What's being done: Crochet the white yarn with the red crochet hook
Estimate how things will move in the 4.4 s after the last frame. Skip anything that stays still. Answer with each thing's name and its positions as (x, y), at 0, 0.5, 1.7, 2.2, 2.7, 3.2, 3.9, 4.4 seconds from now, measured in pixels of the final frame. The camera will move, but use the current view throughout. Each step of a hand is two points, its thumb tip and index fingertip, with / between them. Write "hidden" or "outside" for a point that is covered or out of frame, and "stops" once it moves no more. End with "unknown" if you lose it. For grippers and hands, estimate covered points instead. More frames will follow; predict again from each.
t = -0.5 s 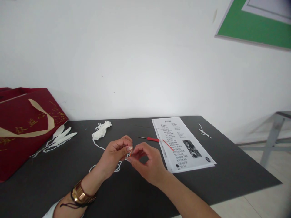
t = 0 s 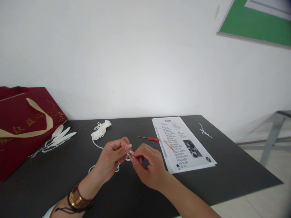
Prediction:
orange stitch marker: (132, 154) (134, 156) (134, 153) (136, 150) (136, 152) (136, 154) (137, 150) (131, 145)
white working yarn: (129, 155) (130, 156) (130, 156) (130, 153) (131, 153) (132, 151) (131, 150) (130, 145)
left hand: (131, 145)/(128, 154) (131, 147)/(129, 154) (132, 146)/(132, 153) (132, 147)/(133, 150) (132, 148)/(133, 151) (131, 151)/(133, 149) (126, 139)/(133, 142) (131, 141)/(132, 145)
right hand: (134, 159)/(135, 162) (135, 159)/(134, 162) (134, 157)/(132, 160) (136, 153)/(130, 155) (139, 154)/(132, 149) (141, 155)/(134, 149) (140, 152)/(135, 148) (147, 142)/(141, 135)

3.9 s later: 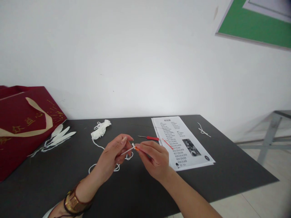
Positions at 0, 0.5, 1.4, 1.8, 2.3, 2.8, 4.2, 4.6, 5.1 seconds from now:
red crochet hook: (153, 139) (152, 136) (151, 130) (158, 136) (153, 142) (153, 139) (155, 136) (155, 137) (153, 138)
orange stitch marker: (137, 148) (131, 144) (133, 150) (130, 144) (129, 142) (130, 140) (123, 145) (121, 147) (123, 148)
white working yarn: (131, 149) (131, 144) (129, 151) (127, 146) (126, 144) (127, 142) (126, 143) stops
left hand: (126, 138)/(133, 141) (131, 140)/(132, 144) (132, 143)/(131, 146) (128, 139)/(130, 138) (128, 138)/(129, 138) (128, 139)/(132, 135) (124, 145)/(123, 150) (123, 147)/(120, 153) (125, 147)/(121, 154)
right hand: (140, 150)/(135, 147) (147, 141)/(141, 134) (150, 134)/(149, 123) (155, 135)/(152, 133) (151, 140)/(143, 141) (151, 137)/(145, 138) (154, 133)/(151, 136) (154, 133)/(152, 137) (151, 136)/(148, 138)

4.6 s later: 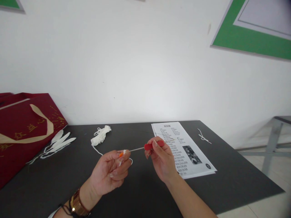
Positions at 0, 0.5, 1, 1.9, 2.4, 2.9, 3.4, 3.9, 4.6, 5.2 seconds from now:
red crochet hook: (154, 145) (152, 147) (149, 145) (150, 144) (152, 145) (152, 145) (153, 146) (153, 147) (144, 149) (145, 156)
orange stitch marker: (121, 155) (122, 156) (127, 152) (121, 157) (122, 158) (125, 160) (125, 162) (125, 162) (128, 163) (135, 153)
white working yarn: (124, 153) (125, 153) (128, 149) (125, 155) (126, 157) (128, 159) (129, 161) (129, 161) (129, 160) (133, 158)
left hand: (122, 154)/(119, 161) (124, 155)/(121, 162) (128, 151)/(129, 156) (123, 155)/(118, 163) (123, 157)/(118, 164) (126, 159)/(121, 167) (126, 160)/(121, 167) (127, 161)/(121, 167) (129, 165)/(127, 170) (139, 156)/(136, 166)
right hand: (154, 141)/(151, 145) (151, 143)/(147, 146) (147, 144)/(144, 141) (150, 139)/(150, 146) (152, 140)/(153, 147) (153, 139)/(153, 146) (154, 139)/(154, 147) (153, 140)/(154, 148) (145, 144)/(141, 147) (134, 159)/(133, 153)

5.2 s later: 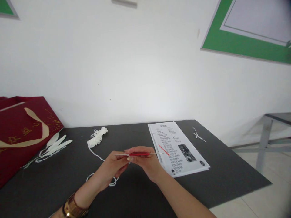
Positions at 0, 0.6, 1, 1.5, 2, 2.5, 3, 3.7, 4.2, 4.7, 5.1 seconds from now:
red crochet hook: (140, 154) (149, 145) (153, 144) (153, 141) (151, 141) (149, 140) (149, 140) (150, 142) (152, 142) (150, 146) (151, 143)
orange stitch marker: (129, 152) (135, 144) (137, 142) (140, 139) (140, 142) (141, 144) hidden hidden hidden hidden hidden
white working yarn: (128, 157) (129, 151) (133, 144) (134, 140) (133, 141) (134, 143) (131, 142) (133, 142) (135, 147) (136, 151) (138, 147)
left hand: (134, 155)/(131, 165) (127, 146)/(127, 154) (131, 133)/(133, 140) (139, 146)/(140, 131) (138, 143)/(138, 130) (142, 149)/(134, 125) (137, 146)/(140, 138) (138, 143)/(138, 131) (129, 141)/(129, 152) (135, 151)/(135, 161) (138, 153)/(138, 163)
right hand: (129, 158)/(128, 152) (139, 147)/(139, 143) (143, 147)/(144, 144) (149, 141)/(145, 142) (148, 139)/(143, 140) (145, 139)/(145, 140) (145, 139)/(144, 140) (141, 144)/(142, 139) (143, 145)/(144, 140) (139, 149)/(140, 145) (144, 142)/(142, 140)

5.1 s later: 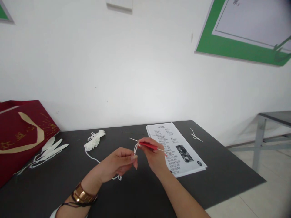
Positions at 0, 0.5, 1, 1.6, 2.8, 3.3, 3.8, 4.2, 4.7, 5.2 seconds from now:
red crochet hook: (148, 145) (146, 147) (145, 151) (146, 151) (147, 151) (145, 152) (147, 152) (146, 149) (144, 155) (148, 147)
white working yarn: (135, 149) (132, 144) (131, 144) (131, 145) (133, 148) (133, 148) (135, 145) (134, 144) (131, 144) (130, 143)
left hand: (135, 155)/(135, 166) (135, 147)/(137, 138) (132, 146)/(131, 131) (133, 145)/(129, 130) (107, 134)/(114, 133) (132, 148)/(131, 145) (137, 148)/(139, 137) (137, 149)/(138, 137) (134, 146)/(135, 138) (135, 145)/(129, 129)
right hand: (141, 144)/(139, 142) (138, 148)/(137, 145) (138, 149)/(135, 146) (138, 148)/(136, 146) (140, 149)/(137, 147) (138, 149)/(136, 148) (139, 148)/(138, 146) (137, 147)/(139, 145) (138, 150)/(135, 146) (139, 143)/(141, 143)

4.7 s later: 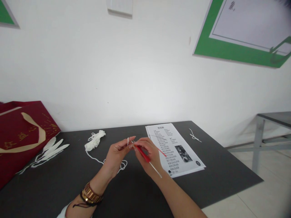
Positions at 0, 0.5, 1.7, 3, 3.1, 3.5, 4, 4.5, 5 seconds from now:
red crochet hook: (143, 154) (147, 147) (149, 147) (139, 165) (139, 165) (140, 166) (148, 150) (147, 143) (145, 142)
white working yarn: (131, 144) (130, 142) (127, 141) (125, 144) (125, 143) (127, 141) (127, 140) (128, 143) (128, 143)
left hand: (134, 145)/(135, 138) (135, 145)/(129, 129) (130, 141)/(130, 131) (128, 140)/(129, 137) (128, 140)/(128, 135) (129, 140)/(127, 129) (130, 143)/(129, 131) (131, 145)/(132, 132) (131, 146)/(133, 131)
right hand: (137, 149)/(134, 146) (139, 143)/(141, 143) (140, 143)/(142, 142) (133, 157)/(128, 157) (133, 157)/(128, 157) (135, 156)/(129, 154) (138, 147)/(140, 144) (143, 140)/(142, 141) (145, 137)/(141, 141)

